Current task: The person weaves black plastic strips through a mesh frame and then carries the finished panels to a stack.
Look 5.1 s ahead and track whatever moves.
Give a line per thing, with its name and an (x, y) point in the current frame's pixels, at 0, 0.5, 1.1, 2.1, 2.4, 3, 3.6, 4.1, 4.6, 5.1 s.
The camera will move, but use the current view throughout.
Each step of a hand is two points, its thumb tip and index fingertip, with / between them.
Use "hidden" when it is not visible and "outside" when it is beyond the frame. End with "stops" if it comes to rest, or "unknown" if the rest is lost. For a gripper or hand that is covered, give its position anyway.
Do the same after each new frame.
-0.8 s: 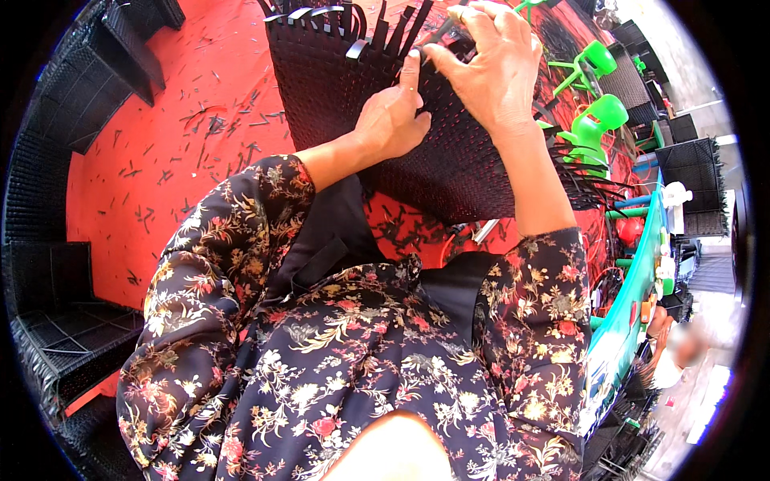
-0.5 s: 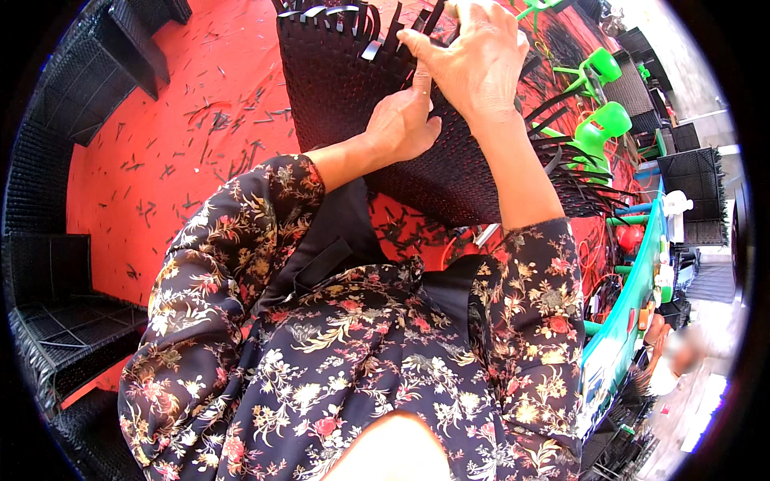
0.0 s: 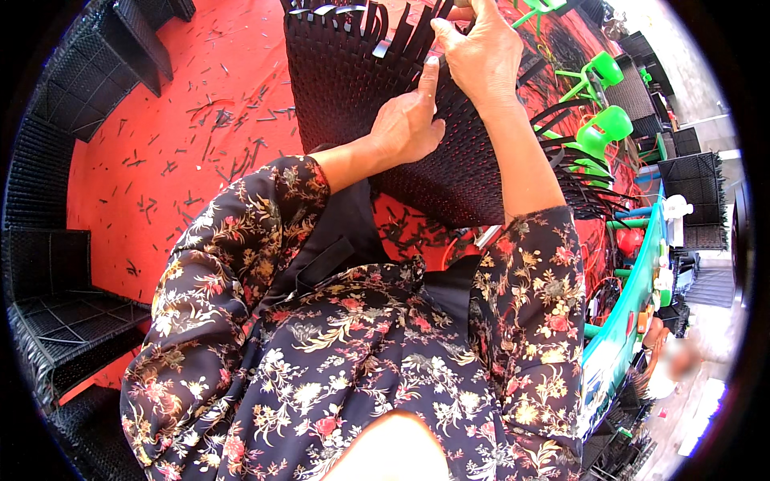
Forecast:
left hand: (435, 123)/(427, 58) (439, 124)/(430, 76) (412, 129)/(401, 71) (429, 115)/(415, 57) (436, 115)/(432, 84) (412, 102)/(393, 43) (424, 107)/(407, 53) (426, 107)/(418, 55) (406, 96)/(389, 38) (418, 101)/(405, 59)
right hand: (439, 23)/outside (449, 36)/(459, 2) (432, 47)/(447, 24) (430, 46)/outside (410, 32)/outside (438, 26)/(445, 14) (402, 36)/outside (411, 15)/(426, 12) (430, 21)/(437, 14) (384, 38)/(386, 2)

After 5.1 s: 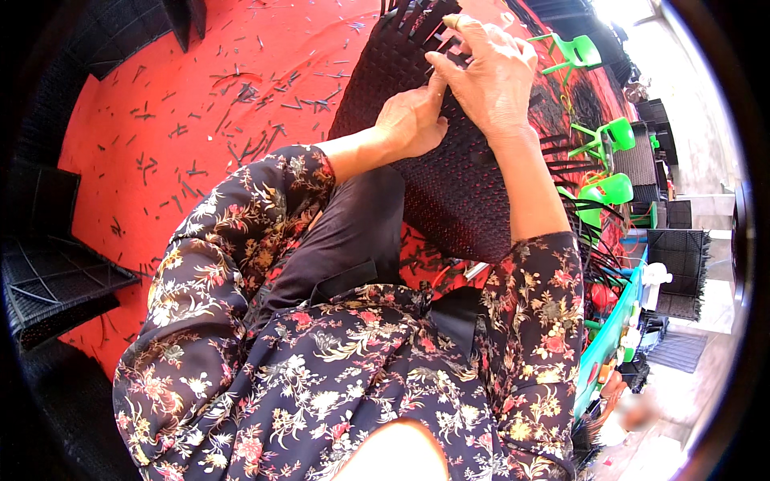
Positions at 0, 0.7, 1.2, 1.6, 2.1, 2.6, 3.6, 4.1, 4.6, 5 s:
black woven plastic panel: (443, 147) (448, 149) (443, 143) (442, 138) (440, 140) (439, 143) (439, 141) (460, 165) (491, 186) (457, 194)
left hand: (440, 120)/(438, 78) (426, 103)/(423, 43) (428, 110)/(422, 45) (431, 111)/(426, 44) (418, 106)/(410, 47) (424, 82)/(416, 24) (398, 82)/(402, 25) (369, 106)/(369, 86) (450, 228)/(473, 216) (432, 159)/(450, 155)
right hand: (434, 53)/(447, 21) (475, 46)/(479, 35) (448, 32)/(469, 8) (432, 10)/(446, 2) (460, 21)/(466, 18) (461, 26)/(468, 22) (439, 60)/(441, 49) (439, 237)/(447, 227) (552, 254)/(577, 254) (501, 232)/(526, 227)

